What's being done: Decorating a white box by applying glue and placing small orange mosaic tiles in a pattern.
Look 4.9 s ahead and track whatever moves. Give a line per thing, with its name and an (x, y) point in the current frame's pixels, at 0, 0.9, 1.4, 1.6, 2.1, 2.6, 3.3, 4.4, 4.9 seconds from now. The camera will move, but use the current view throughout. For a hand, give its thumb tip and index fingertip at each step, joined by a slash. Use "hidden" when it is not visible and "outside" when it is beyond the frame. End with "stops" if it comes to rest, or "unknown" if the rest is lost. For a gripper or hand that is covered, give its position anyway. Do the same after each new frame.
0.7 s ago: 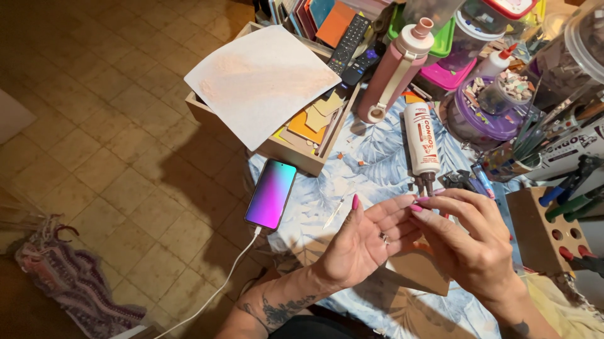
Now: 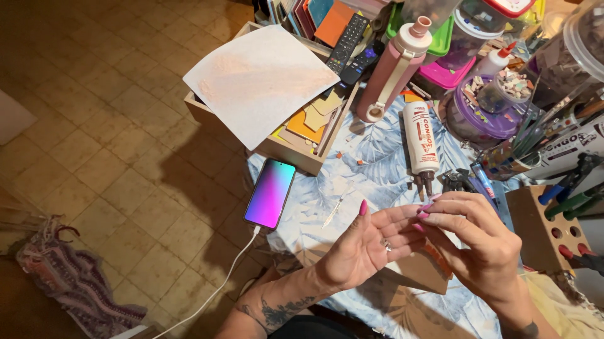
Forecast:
thin wooden stick: hidden hidden (480, 216) hidden hidden hidden hidden (454, 227) (451, 229)
small mirror tile: (420, 211) hidden hidden (403, 230) (403, 232) (400, 234) (401, 238) (406, 239) (406, 239)
small mirror tile: (389, 248) (360, 222) (360, 213) (358, 212) (357, 215) (358, 216) (359, 217) (415, 231) (412, 235)
small mirror tile: (386, 243) (359, 215) (358, 205) (356, 204) (355, 207) (356, 208) (357, 210) (366, 200) (358, 194)
left hand: (362, 204)/(420, 208) (332, 184)/(381, 183) (333, 177)/(376, 176) stops
right hand: (421, 230)/(424, 218) (424, 231)/(426, 223) (409, 233)/(408, 226) (419, 230)/(415, 224) (422, 230)/(411, 229) (417, 232)/(406, 231) (419, 236)/(410, 232) (413, 227)/(418, 218) (413, 229)/(415, 224)

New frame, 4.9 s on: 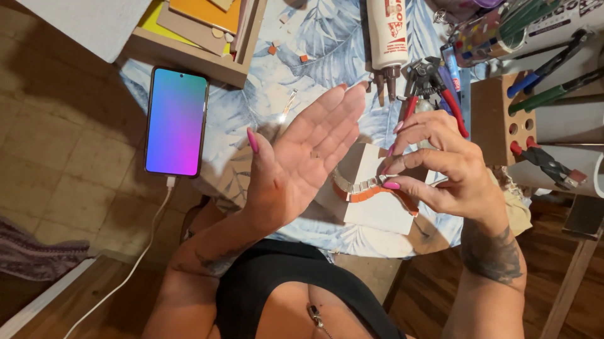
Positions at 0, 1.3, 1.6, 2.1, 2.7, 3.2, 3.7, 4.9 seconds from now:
thin wooden stick: (440, 181) hidden (493, 199) hidden hidden hidden hidden (460, 194)
small mirror tile: (314, 153) (346, 173) (359, 183) (416, 166) (390, 172) (391, 173) (391, 172) (407, 219)
left hand: (253, 135)/(341, 90) (292, 148)/(382, 110) (307, 160)/(401, 113) (281, 188)/(352, 127) (310, 194)/(320, 149) (308, 193)/(318, 148) (310, 190)/(319, 148) (320, 285)/(322, 201)
right hand: (389, 181)/(390, 172) (390, 182)/(391, 168) (361, 188)/(370, 173) (418, 169)/(424, 163) (400, 170)/(398, 166) (413, 173)/(412, 167) (413, 173)/(401, 169) (422, 210)/(417, 225)

